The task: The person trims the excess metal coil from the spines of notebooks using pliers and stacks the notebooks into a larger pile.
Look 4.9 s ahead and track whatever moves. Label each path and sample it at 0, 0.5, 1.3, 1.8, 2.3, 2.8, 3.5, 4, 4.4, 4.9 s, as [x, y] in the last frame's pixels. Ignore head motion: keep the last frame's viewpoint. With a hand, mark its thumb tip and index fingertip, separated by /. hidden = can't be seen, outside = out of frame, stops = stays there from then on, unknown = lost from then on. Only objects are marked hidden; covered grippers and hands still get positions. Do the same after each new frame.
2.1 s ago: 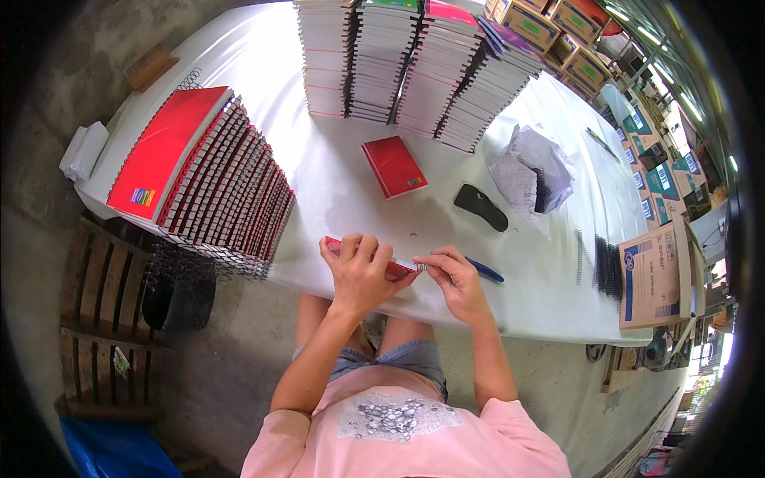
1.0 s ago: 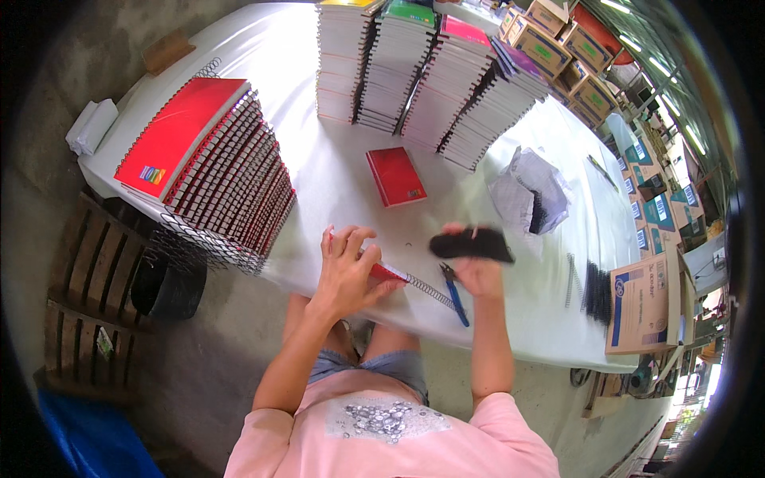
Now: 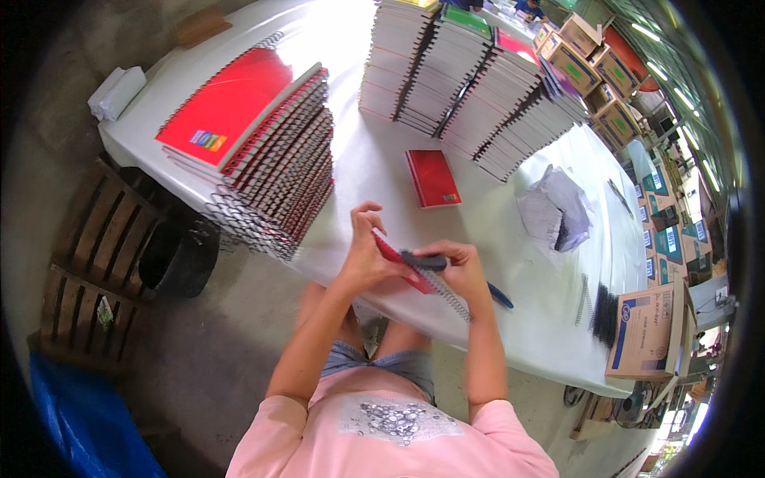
red spiral notebook: [400, 264] [409, 265] [407, 247] [410, 235] [415, 240] [425, 258] [215, 122] [236, 105] [236, 97] [236, 97]
red spiral notebook: [434, 178] [434, 178] [434, 178] [434, 178] [434, 178] [434, 178] [434, 178] [434, 178] [431, 180] [433, 222]
black rubber pad: [424, 261] [420, 237] [498, 231] stops
blue-handled pliers: [498, 294] [498, 294] [480, 287] [435, 292] [464, 287] [517, 308] stops
black metal spiral coil: [439, 288] [425, 268] [420, 244] [427, 234] [427, 221] [420, 214] [332, 157] [274, 123] [268, 110] [268, 110]
left hand: [416, 275]/[379, 226] [420, 278]/[380, 222] [407, 251]/[378, 214] [396, 256]/[369, 218] [377, 234]/[341, 201] [310, 400]/[251, 370] [175, 166]/[162, 123] [183, 154]/[171, 115] [80, 273]/[67, 238] [405, 254]/[382, 217]
right hand: [431, 268]/[420, 253] [428, 252]/[415, 237] [466, 304]/[481, 280] [418, 305]/[424, 273] [453, 301]/[467, 273] [483, 227]/[519, 156] [160, 108]/[137, 91] [288, 61]/[291, 49] [438, 162]/[456, 153] [437, 239]/[461, 228]

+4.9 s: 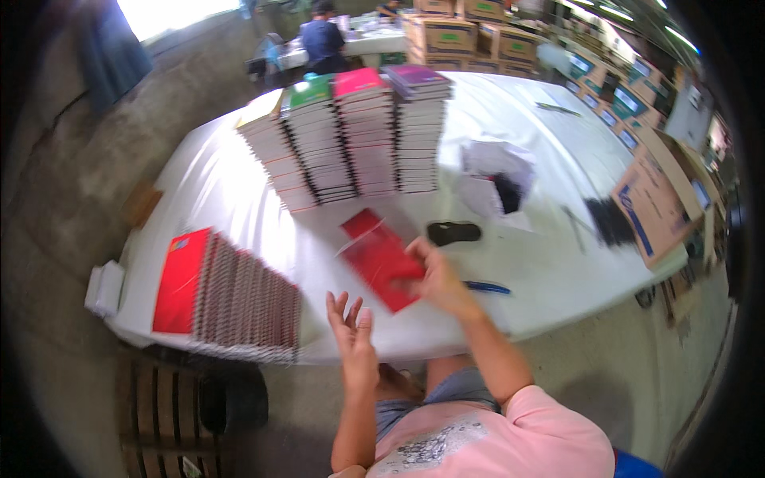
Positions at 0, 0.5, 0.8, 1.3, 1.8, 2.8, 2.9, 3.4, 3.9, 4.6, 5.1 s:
red spiral notebook: [385, 268] [371, 327] [373, 327] [373, 325] [375, 322] [373, 318] [375, 318] [388, 314] [385, 318] [382, 318] [388, 312]
black rubber pad: [454, 233] [454, 233] [454, 233] [454, 233] [454, 233] [454, 233] [454, 233] [450, 232] [412, 314] [384, 305] [397, 305]
black metal spiral coil: [574, 227] [570, 219] [568, 226] [470, 296] [424, 319] [427, 312] [428, 312] [441, 323] [440, 321] [428, 323] [434, 314]
left hand: [366, 311]/[337, 294] [368, 330]/[376, 311] [398, 323]/[375, 320] [403, 320]/[379, 313] [406, 322]/[386, 314] [401, 322]/[384, 311] [396, 318]/[379, 308] [412, 321]/[388, 308] [411, 326]/[383, 312] [402, 321]/[373, 306] [400, 313]/[361, 293]
right hand: [388, 282]/[404, 259] [567, 229]/[575, 217] [551, 233]/[551, 221] [458, 296]/[449, 286] [440, 320]/[418, 322] [425, 302]/[417, 304] [425, 306]/[416, 300] [463, 240]/[455, 225] [433, 304]/[417, 306] [424, 303]/[394, 302] [412, 289]/[392, 280]

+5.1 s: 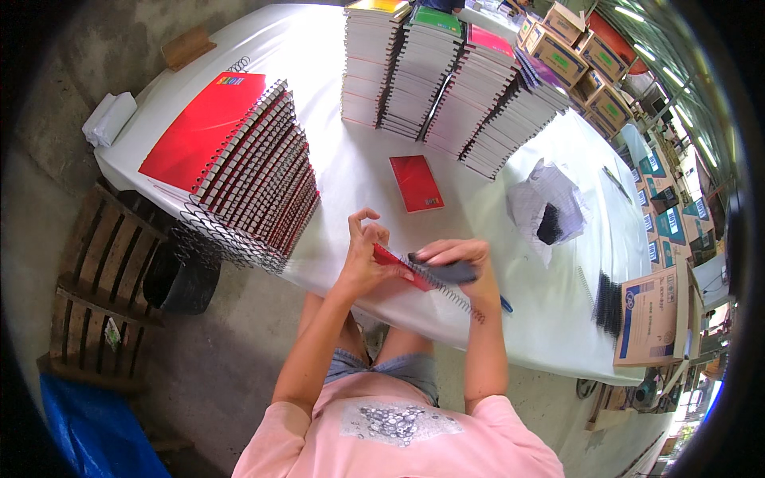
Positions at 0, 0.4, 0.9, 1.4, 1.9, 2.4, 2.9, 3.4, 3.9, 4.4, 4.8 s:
red spiral notebook: [400, 268] [401, 266] [405, 267] [402, 246] [404, 239] [400, 237] [292, 216] [206, 126] [203, 120] stops
red spiral notebook: [416, 183] [416, 183] [416, 183] [416, 183] [416, 183] [416, 183] [416, 183] [416, 183] [413, 181] [405, 191] [398, 220]
black rubber pad: [446, 271] [436, 255] [435, 221] [484, 219] stops
blue-handled pliers: [506, 305] [506, 305] [506, 305] [479, 293] [428, 301] [470, 294] [503, 296] stops
black metal spiral coil: [449, 294] [431, 276] [416, 263] [414, 240] [413, 235] [408, 216] [242, 162] [185, 101] stops
left hand: [408, 274]/[384, 235] [409, 274]/[371, 227] [408, 265]/[372, 230] [393, 257]/[355, 218] [385, 261]/[351, 231] [354, 242]/[330, 218] [184, 350]/[136, 366] [149, 159]/[149, 150] [99, 340]/[69, 304] [390, 246]/[374, 216] [383, 220]/[351, 204]
right hand: [439, 259]/[429, 240] [428, 255]/[415, 236] [455, 239]/[443, 215] [459, 303]/[470, 282] [408, 310]/[410, 279] [464, 305]/[470, 285] [435, 183]/[444, 138] [263, 93]/[269, 75] [417, 178]/[442, 166] [400, 193]/[431, 172] [397, 218]/[407, 191]

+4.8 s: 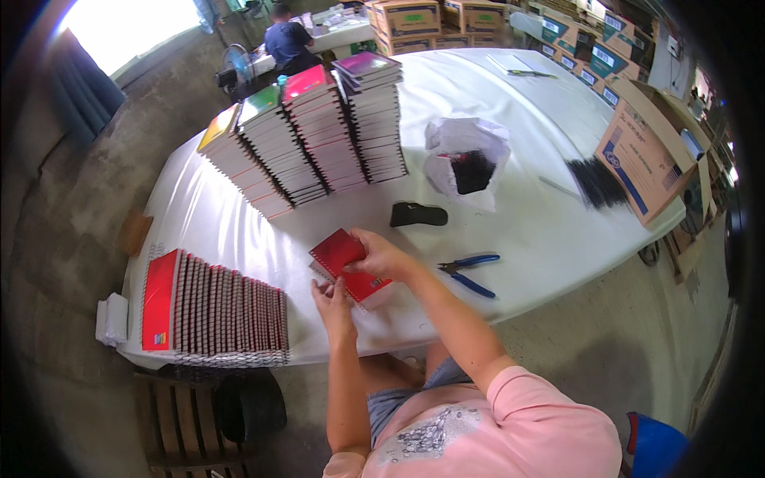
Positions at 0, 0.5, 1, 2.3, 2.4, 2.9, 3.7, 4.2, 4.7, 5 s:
red spiral notebook: [351, 268] [353, 278] [357, 298] [372, 301] [372, 301] [374, 296] [382, 296] stops
black rubber pad: [418, 215] [418, 215] [418, 215] [418, 215] [418, 215] [418, 215] [414, 212] [425, 269] [428, 283] [391, 277]
black metal spiral coil: [558, 188] [558, 188] [554, 187] [417, 284] [414, 285] [412, 293] [422, 295] [427, 311] [421, 303] [408, 299]
left hand: [339, 276]/[315, 278] [344, 287]/[333, 276] [368, 305]/[369, 276] [401, 297]/[371, 294] [401, 298]/[371, 294] [403, 302]/[371, 291] [400, 305]/[370, 294] [401, 307]/[371, 298] [395, 305]/[362, 290] [395, 302]/[355, 284]
right hand: [344, 269]/[340, 243] [379, 284]/[368, 242] [562, 200]/[570, 192] [412, 289]/[403, 281] [411, 290]/[402, 281] [410, 294]/[405, 288] [427, 222]/[419, 207] [420, 282]/[418, 278] [408, 280]/[392, 277] [402, 277]/[385, 272]

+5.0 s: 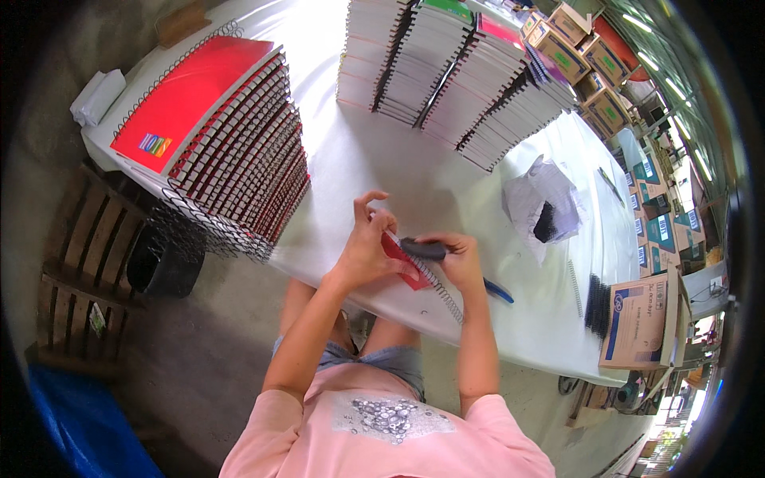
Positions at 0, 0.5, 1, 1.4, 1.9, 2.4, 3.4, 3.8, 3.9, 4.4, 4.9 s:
red spiral notebook: [403, 258] [402, 258] [406, 259] [409, 262] [411, 251] [412, 252] [419, 241] [370, 368] [334, 403] [207, 55] [198, 105]
black rubber pad: [424, 249] [433, 234] [439, 224] [492, 241] stops
blue-handled pliers: [497, 290] [497, 290] [497, 290] [479, 296] [497, 292] [438, 287] [476, 289] [477, 301] stops
black metal spiral coil: [438, 284] [419, 262] [414, 254] [422, 255] [417, 237] [421, 238] [426, 205] [402, 288] [372, 303] [272, 65] [242, 128]
left hand: [415, 275]/[392, 231] [413, 269]/[376, 216] [406, 252]/[376, 218] [389, 229]/[378, 206] [393, 235]/[365, 204] [394, 248]/[360, 214] [351, 242]/[314, 213] [223, 404]/[157, 397] [205, 391]/[142, 406] [76, 94]/[104, 61] [99, 134]/[150, 94]
right hand: [435, 256]/[427, 241] [426, 243]/[411, 228] [451, 239]/[445, 221] [469, 306]/[486, 285] [485, 303]/[499, 282] [420, 300]/[434, 268] [440, 295]/[459, 273] [445, 294]/[465, 261] [479, 290]/[533, 238] outside [251, 26]/[271, 32]

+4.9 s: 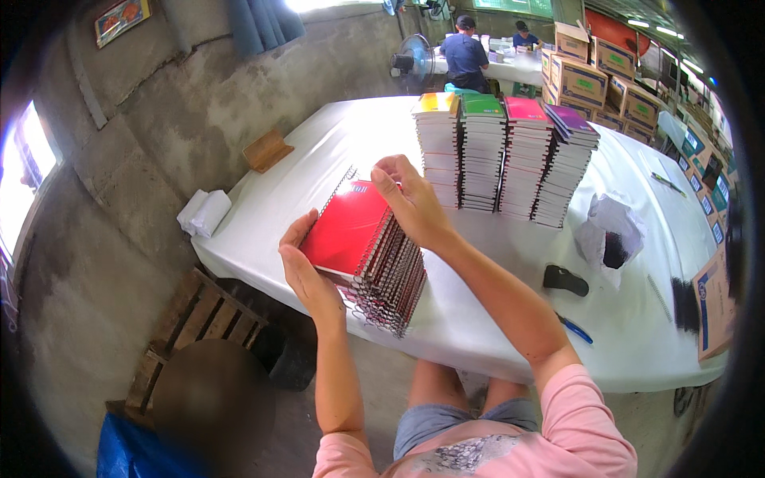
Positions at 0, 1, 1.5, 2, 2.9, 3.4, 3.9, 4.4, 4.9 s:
red spiral notebook: [347, 227] [323, 226] [317, 224] [298, 248] [284, 224] [287, 221] [318, 224] stops
stack of red spiral notebooks: [374, 269] [374, 269] [363, 262] [346, 278] [338, 269] [342, 267] [360, 268] [360, 270] [373, 272]
black metal spiral coil: [377, 240] [345, 237] [340, 237] [325, 262] [300, 235] [308, 235] [344, 240] stops
left hand: [283, 244]/[307, 219] [246, 302]/[260, 264] [376, 308]/[340, 299] [354, 319]/[342, 305] [360, 309]/[344, 291] [348, 297]/[347, 286] [321, 290]/[320, 279] [330, 289]/[335, 278] [304, 262]/[302, 247]
right hand: [374, 174]/[380, 173] [418, 199]/[410, 187] [425, 292]/[420, 273] [415, 333]/[425, 283] [393, 347]/[436, 278] [391, 344]/[441, 280] [453, 295]/[452, 262] [432, 271]/[414, 260] [442, 248]/[434, 212]

